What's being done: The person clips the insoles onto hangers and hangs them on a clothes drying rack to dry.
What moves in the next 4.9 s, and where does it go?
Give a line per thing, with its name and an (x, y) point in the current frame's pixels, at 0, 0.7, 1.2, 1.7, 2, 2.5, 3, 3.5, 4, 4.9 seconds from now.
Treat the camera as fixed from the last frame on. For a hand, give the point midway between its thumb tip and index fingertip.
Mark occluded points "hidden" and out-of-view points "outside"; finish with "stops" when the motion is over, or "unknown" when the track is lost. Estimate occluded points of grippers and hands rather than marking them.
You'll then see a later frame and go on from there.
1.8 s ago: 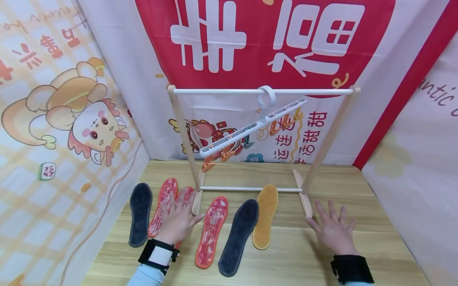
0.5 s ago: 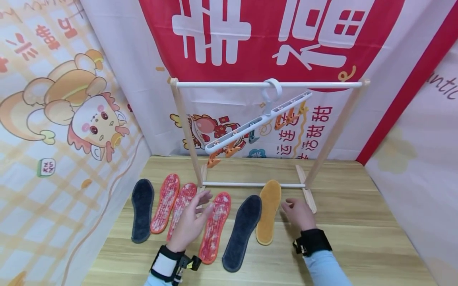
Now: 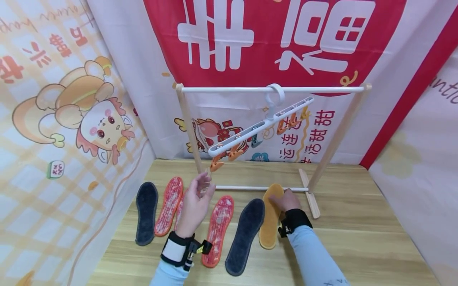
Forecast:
yellow insole: (271, 216) (280, 212) (285, 205) (263, 212) (248, 216) (235, 214) (229, 200) (227, 197) (225, 191) (223, 185)
left hand: (208, 177) (222, 154) (220, 154) (221, 155) (220, 154) (222, 155) (218, 153) stops
right hand: (273, 195) (284, 191) (287, 190) (262, 199) (246, 201) (230, 197) (228, 185) (225, 181) (224, 176) (224, 173)

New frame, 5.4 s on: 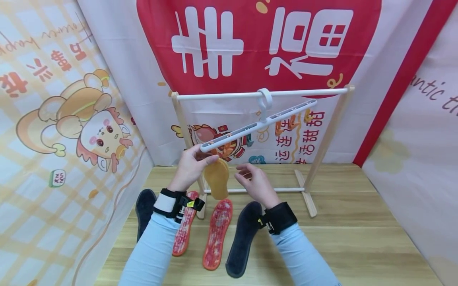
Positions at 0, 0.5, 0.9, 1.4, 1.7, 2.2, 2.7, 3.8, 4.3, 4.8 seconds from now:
dark navy insole: (243, 238) (243, 238) (243, 238) (243, 238) (243, 238) (243, 238) (243, 238) (238, 227) (238, 226) (243, 226)
left hand: (214, 151) (214, 152) (214, 151) (202, 157) (196, 168) (194, 190) (206, 215) (214, 237) stops
right hand: (233, 171) (244, 174) (252, 181) (260, 189) (262, 194) (263, 201) (259, 214) (244, 214) (243, 210) (252, 208)

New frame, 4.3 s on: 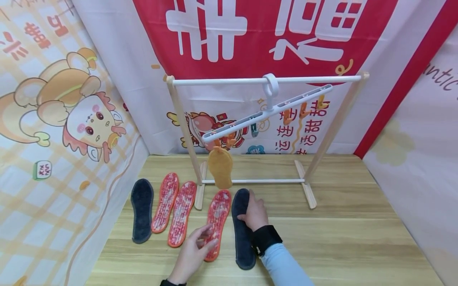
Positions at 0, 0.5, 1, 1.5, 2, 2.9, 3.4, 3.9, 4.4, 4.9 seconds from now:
dark navy insole: (242, 229) (247, 230) (261, 225) (267, 220) (269, 215) (271, 210) (272, 212) (277, 212) (278, 212) (275, 209)
left hand: (211, 229) (211, 229) (213, 223) (217, 209) (221, 193) (231, 161) (228, 150) (226, 133) (228, 129) (234, 127)
right hand: (241, 202) (251, 200) (260, 201) (266, 199) (268, 195) (270, 192) (270, 193) (274, 193) (275, 194) unknown

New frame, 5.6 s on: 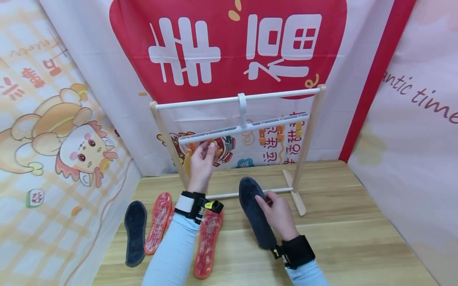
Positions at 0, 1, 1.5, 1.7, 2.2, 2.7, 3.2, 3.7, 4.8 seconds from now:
dark navy insole: (255, 213) (235, 191) (232, 188) (230, 188) (226, 186) (225, 186) (225, 184) (224, 181) (220, 172)
left hand: (209, 142) (207, 141) (207, 141) (207, 141) (207, 141) (209, 142) (209, 143) (206, 149) (192, 185)
right hand: (254, 196) (232, 175) (229, 172) (228, 171) (226, 170) (225, 169) (225, 168) (225, 167) (252, 176)

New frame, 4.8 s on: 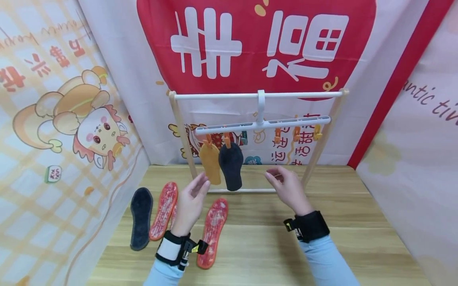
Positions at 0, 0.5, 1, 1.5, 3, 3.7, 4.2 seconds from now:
red patterned insole: (213, 233) (213, 233) (213, 233) (213, 233) (216, 231) (220, 231) (224, 212)
left hand: (203, 176) (193, 201) (189, 223) (191, 225) (216, 210) (217, 204) (217, 190)
right hand: (262, 173) (283, 192) (292, 211) (296, 218) (274, 169) (241, 133) (235, 135)

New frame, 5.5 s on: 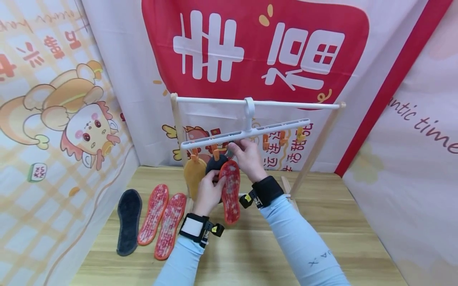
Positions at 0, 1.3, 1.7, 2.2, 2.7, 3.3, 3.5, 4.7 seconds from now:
red patterned insole: (230, 192) (234, 189) (234, 183) (237, 178) (235, 175) (237, 172) stops
left hand: (221, 174) (224, 168) (224, 167) (225, 164) (224, 167) (218, 172) (214, 176) (181, 213)
right hand: (225, 143) (227, 144) (226, 143) (231, 144) (242, 147) (263, 175) (270, 187) (290, 221)

